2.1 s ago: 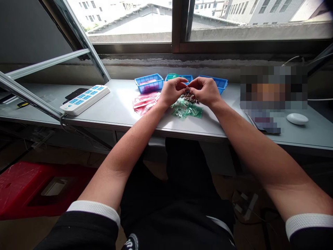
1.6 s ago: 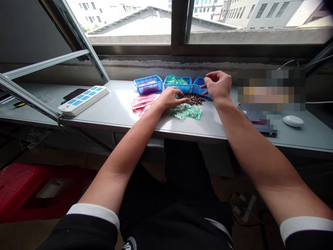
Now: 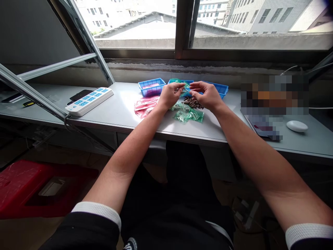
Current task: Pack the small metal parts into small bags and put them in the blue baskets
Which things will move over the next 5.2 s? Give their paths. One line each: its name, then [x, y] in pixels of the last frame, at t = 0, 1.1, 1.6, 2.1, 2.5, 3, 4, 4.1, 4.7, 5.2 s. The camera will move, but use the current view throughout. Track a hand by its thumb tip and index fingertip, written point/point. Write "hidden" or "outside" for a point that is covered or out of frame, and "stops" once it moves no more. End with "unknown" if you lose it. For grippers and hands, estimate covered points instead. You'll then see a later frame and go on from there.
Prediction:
left hand: [182, 89]/[187, 86] [192, 91]/[189, 89] [187, 87]/[187, 83] [179, 89]/[187, 86] [193, 89]/[184, 96] [183, 89]/[187, 85] [182, 101]/[189, 87] [183, 101]/[190, 85] [181, 97]/[188, 86] [183, 96]/[190, 88]
right hand: [188, 94]/[188, 89] [190, 88]/[190, 89] [190, 93]/[192, 88] [194, 92]/[192, 90] [192, 91]/[190, 89] [193, 91]/[194, 87] [196, 93]/[193, 90] [195, 93]/[192, 91] [190, 104]/[184, 103] [192, 100]/[189, 100]

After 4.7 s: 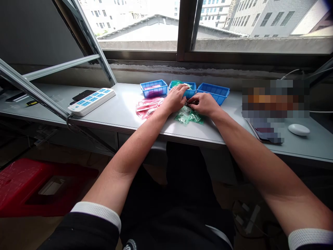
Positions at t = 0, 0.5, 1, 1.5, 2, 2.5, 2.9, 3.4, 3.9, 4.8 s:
small metal part: [187, 102] [190, 99] [192, 95] stops
left hand: [182, 99]/[189, 88] [184, 98]/[191, 89] [190, 98]/[193, 97] [188, 96]/[192, 95] [192, 91]/[190, 95] [187, 96]/[193, 88] [188, 96]/[193, 87] [190, 95]/[192, 94] stops
right hand: [191, 106]/[186, 105] [194, 102]/[190, 102] [191, 95]/[193, 91] [189, 95]/[193, 92] [188, 96]/[192, 92] [188, 95]/[192, 92] [185, 95]/[193, 94] [189, 96]/[192, 93] stops

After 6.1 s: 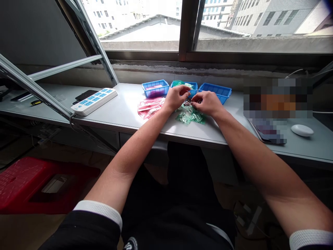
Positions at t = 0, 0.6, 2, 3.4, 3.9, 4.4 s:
small metal part: [189, 92] [193, 94] [197, 90] hidden hidden hidden
right hand: [193, 103]/[190, 104] [194, 97]/[193, 94] [196, 93]/[196, 90] [186, 104]/[180, 104] [186, 104]/[181, 103] unknown

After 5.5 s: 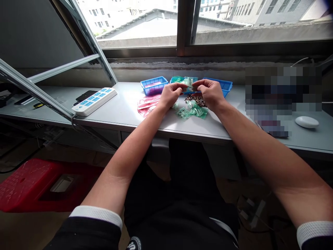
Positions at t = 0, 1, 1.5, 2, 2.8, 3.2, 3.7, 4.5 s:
small green plastic bag: [189, 86] [187, 84] [188, 84] [185, 85] [190, 72] [185, 82] hidden hidden
left hand: [183, 90]/[187, 87] [191, 86]/[188, 91] [183, 87]/[185, 85] [188, 84]/[188, 88] [177, 74]/[180, 81] [179, 74]/[181, 82] stops
right hand: [193, 88]/[193, 86] [188, 89]/[189, 86] [190, 89]/[191, 87] [190, 87]/[188, 87] [191, 88]/[187, 80] [189, 88]/[186, 86] [184, 97]/[180, 92] [188, 102]/[182, 103]

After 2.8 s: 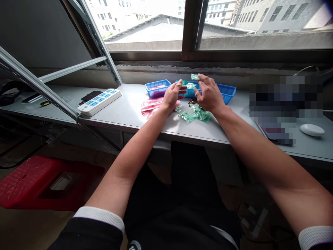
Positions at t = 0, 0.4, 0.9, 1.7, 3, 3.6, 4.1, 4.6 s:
small green plastic bag: [195, 76] [189, 86] hidden hidden hidden hidden hidden hidden
small metal part: hidden hidden hidden [188, 102] [191, 96] stops
left hand: [182, 78]/[185, 85] [184, 78]/[185, 85] [182, 78]/[185, 85] [184, 79]/[186, 87] [193, 96]/[189, 89] [192, 98]/[192, 85] [195, 90]/[193, 94] [192, 97]/[192, 88]
right hand: [195, 92]/[191, 84] [193, 92]/[190, 90] [188, 100]/[183, 96] [192, 106]/[186, 107] [191, 97]/[189, 91] [188, 95]/[193, 92] [190, 96]/[193, 94] [187, 95]/[191, 93]

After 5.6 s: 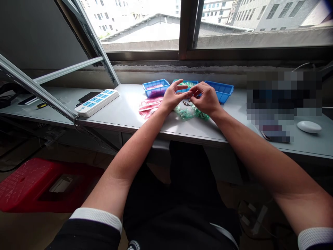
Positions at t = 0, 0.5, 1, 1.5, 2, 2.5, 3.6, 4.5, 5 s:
left hand: [193, 93]/[186, 82] [191, 96]/[187, 88] [195, 92]/[189, 88] [189, 94]/[191, 92] [188, 96]/[191, 92] [188, 92]/[190, 90] [188, 94]/[191, 86] [197, 93]/[194, 96] [193, 94]/[192, 91]

